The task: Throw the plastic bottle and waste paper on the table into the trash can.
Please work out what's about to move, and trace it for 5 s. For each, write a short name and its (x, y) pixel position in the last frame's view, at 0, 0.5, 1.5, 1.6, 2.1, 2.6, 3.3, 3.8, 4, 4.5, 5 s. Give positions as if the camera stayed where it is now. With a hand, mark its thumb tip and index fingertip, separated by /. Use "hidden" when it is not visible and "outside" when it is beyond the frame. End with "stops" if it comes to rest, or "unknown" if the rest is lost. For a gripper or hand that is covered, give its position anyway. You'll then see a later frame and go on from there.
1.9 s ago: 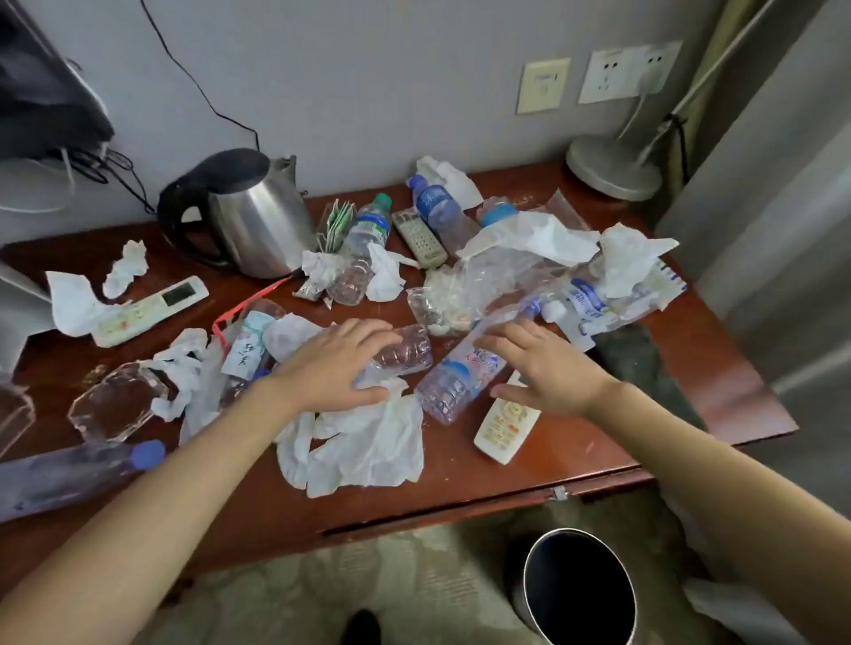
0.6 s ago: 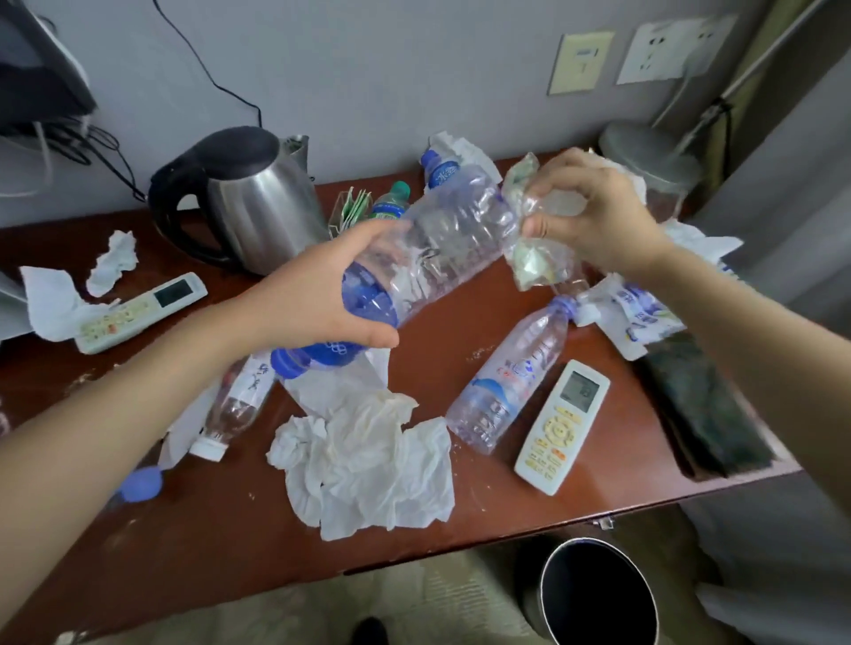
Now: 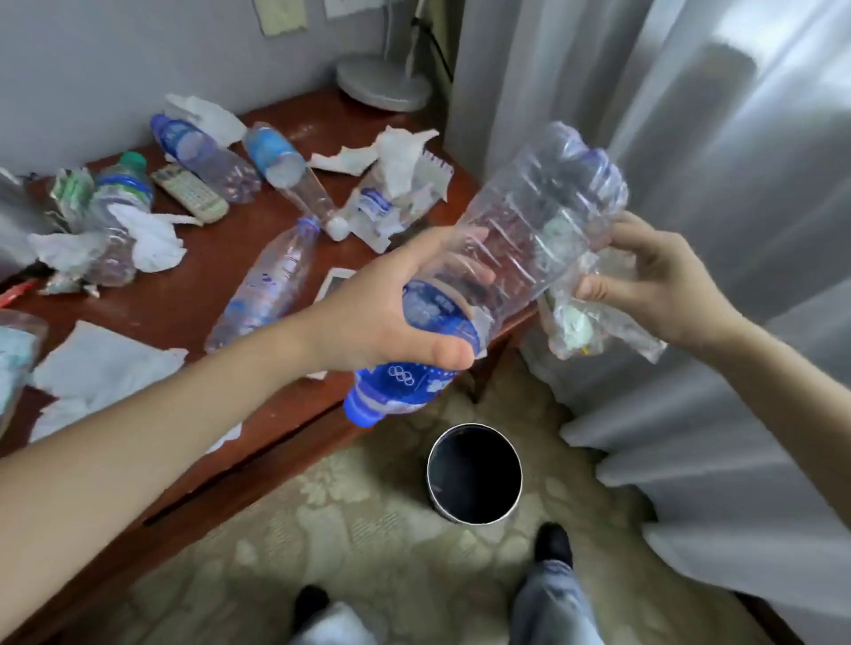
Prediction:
clear bottle with dark blue label and cap: (485, 273) (475, 423) (454, 482) stops
crumpled clear plastic bag with tissue: (588, 309) (544, 462) (482, 488) stops
clear bottle with thin blue stripe: (266, 286) (266, 286) (266, 286) (266, 286) (266, 286) (266, 286) (258, 237) (317, 238) (331, 228) (345, 225) (234, 197)
white wrapper with blue print and tissue: (395, 193) (395, 193) (395, 193) (395, 193) (395, 193) (395, 193) (398, 188) (406, 161) (429, 166) (453, 176) (350, 122)
left hand: (472, 359)/(486, 246) (479, 468)/(488, 413) (453, 455)/(458, 442) (455, 453)/(460, 448) (453, 423)/(455, 404) (338, 319)/(329, 278) (271, 265)/(254, 209) (295, 268)/(340, 208) (314, 258)/(354, 183) (347, 246)/(375, 199) (257, 228)/(247, 172)
right hand: (569, 284)/(557, 258) (532, 453)/(528, 440) (491, 480)/(486, 474) (491, 475)/(485, 472) (487, 421)/(485, 417) (407, 298)/(399, 273) (355, 247)/(353, 199) (391, 166)/(403, 149) (411, 143)/(423, 136) (438, 148)/(448, 150) (344, 124)/(357, 105)

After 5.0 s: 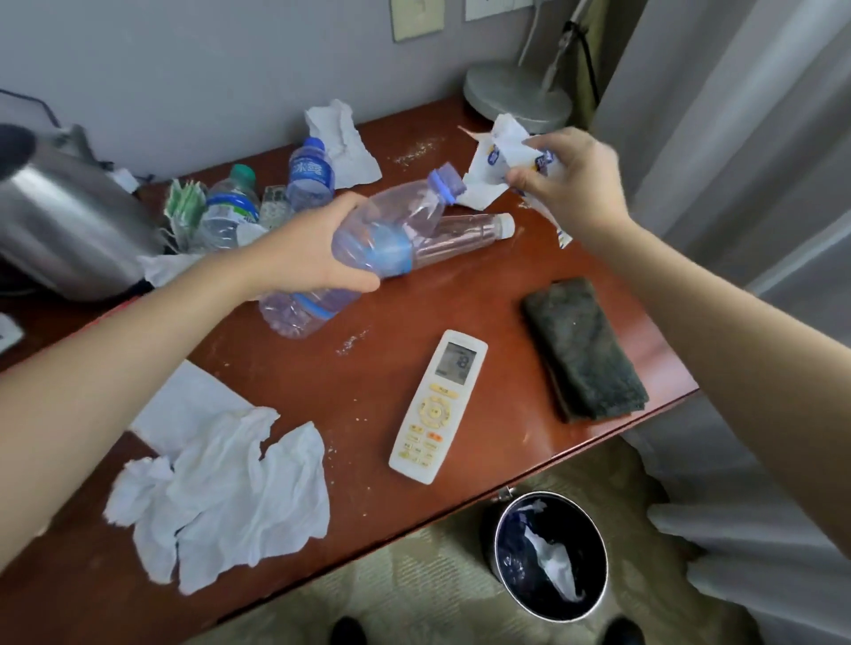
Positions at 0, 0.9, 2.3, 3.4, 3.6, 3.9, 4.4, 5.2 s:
clear bottle with thin blue stripe: (366, 250) (392, 238) (525, 600) (568, 553) (558, 552) stops
white wrapper with blue print and tissue: (512, 166) (611, 194) (595, 585) (589, 582) (589, 582) hidden hidden hidden
bottle with light blue label and white cap: (432, 241) (526, 162) (559, 534) (533, 536) stops
left hand: (384, 289)/(382, 219) (432, 257)/(398, 204) (535, 637)/(529, 575) (568, 573)/(547, 543) (548, 560)/(539, 539) (559, 596)/(555, 560) (493, 605)/(491, 517) (344, 237)/(318, 191)
right hand: (508, 171)/(525, 146) (564, 224)/(590, 155) (579, 585)/(567, 559) (603, 562)/(592, 557) (601, 558)/(588, 553) (612, 595)/(598, 576) (599, 587)/(560, 526) (469, 229)/(488, 178)

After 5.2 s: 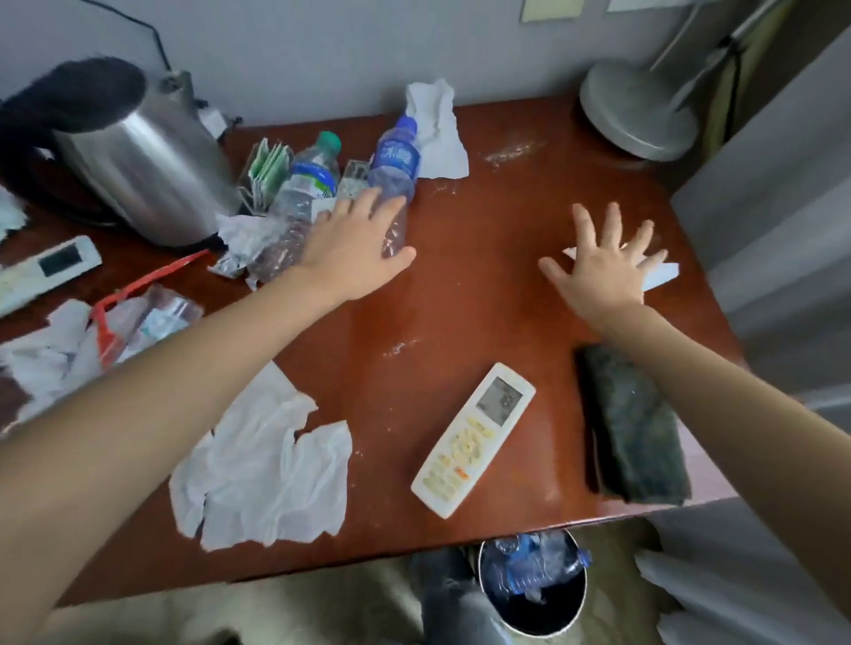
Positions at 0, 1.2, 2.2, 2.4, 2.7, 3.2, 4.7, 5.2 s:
clear bottle with dark blue label and cap: (392, 180) (295, 128) (217, 82) (214, 53) (255, 85) (313, 105) (509, 630) (475, 587)
crumpled white tissue: (436, 130) (414, 153) (323, 215) (351, 214) (393, 214) (495, 191) (640, 620) (519, 572)
clear bottle with green cap: (300, 199) (300, 199) (297, 244) (323, 226) (365, 222) (455, 213) (601, 600) (498, 560)
crumpled white tissue: (323, 209) (323, 209) (239, 174) (235, 148) (270, 171) (320, 204) outside (487, 621)
gray TV remote: (352, 180) (352, 180) (352, 180) (375, 220) (409, 246) (415, 253) stops
left hand: (414, 244)/(398, 187) (308, 139)/(301, 123) (233, 102)/(228, 72) (232, 72)/(235, 49) (270, 108)/(265, 72) (335, 143)/(331, 105) outside/(516, 596) (477, 619)/(481, 587)
right hand: (544, 259)/(580, 208) (411, 151)/(416, 142) (334, 230)/(296, 190) (360, 216)/(314, 179) (399, 246)/(386, 190) (451, 222)/(458, 218) outside/(612, 620) (522, 619)/(508, 572)

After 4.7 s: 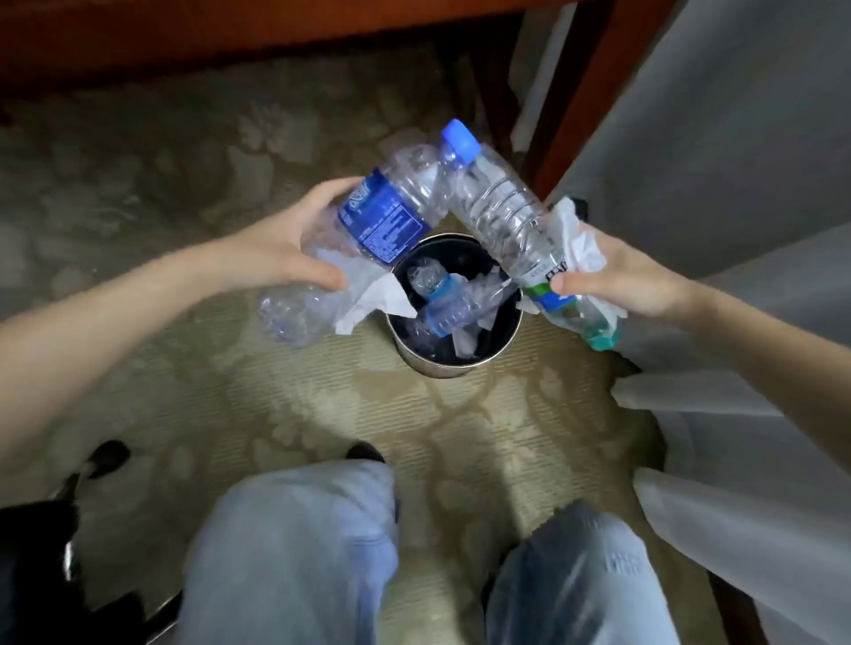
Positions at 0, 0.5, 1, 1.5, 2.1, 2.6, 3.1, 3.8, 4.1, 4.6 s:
clear bottle with dark blue label and cap: (366, 233) (356, 272) (428, 227) (464, 302) (475, 307) stops
crumpled white tissue: (578, 253) (442, 318) (478, 302) hidden hidden hidden hidden hidden hidden hidden
clear bottle with green cap: (525, 246) (418, 310) (437, 312) (426, 287) stops
crumpled white tissue: (370, 293) (379, 324) (455, 282) (485, 344) (478, 340) stops
left hand: (353, 287)/(377, 185) (357, 307)/(363, 268) (430, 257)/(436, 218) (470, 324)/(467, 265) (431, 315)/(436, 283) (342, 232)/(356, 163) unknown
right hand: (548, 284)/(535, 236) (440, 352)/(424, 306) (449, 322)/(454, 274) (499, 280)/(502, 246) (481, 290)/(495, 261) (437, 248)/(430, 221) unknown

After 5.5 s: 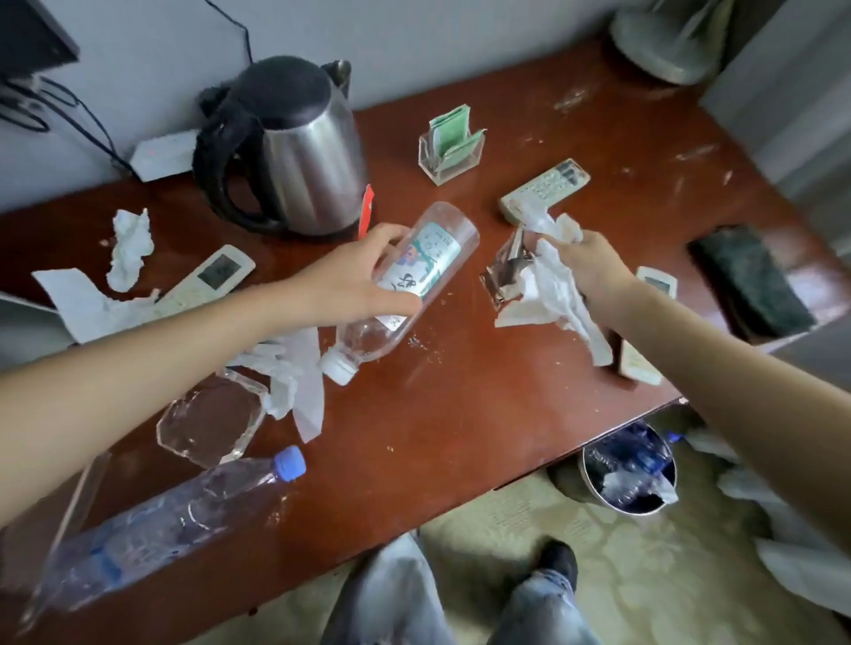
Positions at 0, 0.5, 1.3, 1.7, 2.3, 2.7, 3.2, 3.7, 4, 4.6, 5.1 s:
small bottle with white floral label: (406, 286) outside outside (705, 494) (639, 479) (622, 482) stops
red plastic strip: (366, 213) (612, 319) outside (731, 478) (661, 475) (656, 489) (686, 505) (686, 505) (637, 483) (605, 456) (605, 456)
large crumpled white tissue: (556, 293) hidden hidden (738, 492) (687, 460) (649, 460) (646, 478) (630, 493) (625, 502) (631, 491) (631, 491)
silver foil wrapper with tissue: (512, 270) hidden hidden (707, 473) (666, 450) (627, 448) (624, 469) hidden hidden hidden hidden
left hand: (426, 309)/(422, 240) (813, 387)/(754, 294) outside/(823, 445) (685, 493)/(672, 448) (636, 462)/(628, 458) (611, 449)/(597, 428) (612, 463)/(603, 448) (603, 490)/(600, 489) (600, 487)/(601, 489) (624, 483)/(621, 467) (702, 521)/(691, 479)

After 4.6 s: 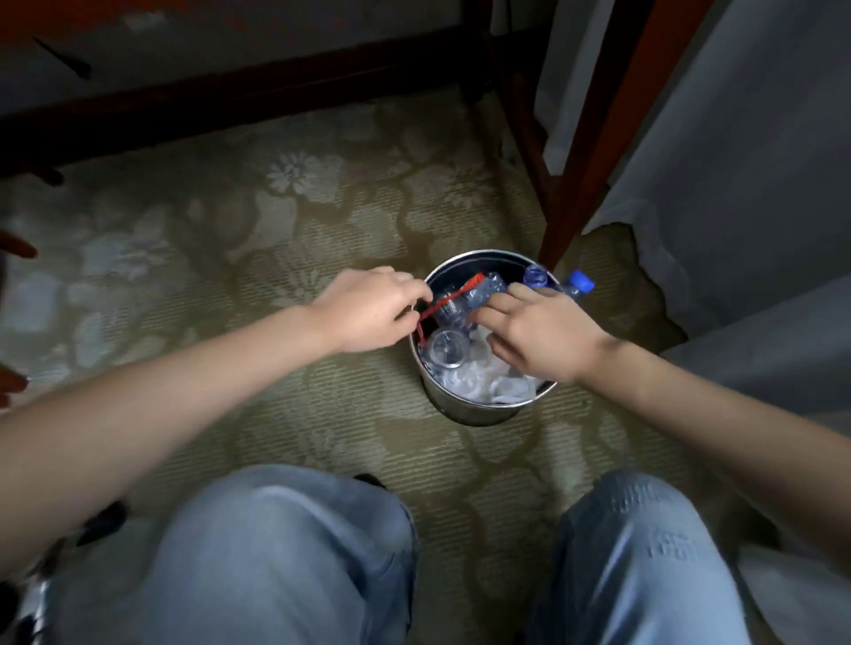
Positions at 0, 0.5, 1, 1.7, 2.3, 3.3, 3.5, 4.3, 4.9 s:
left hand: (421, 305)/(437, 288) outside unknown
right hand: (492, 345)/(482, 327) outside unknown

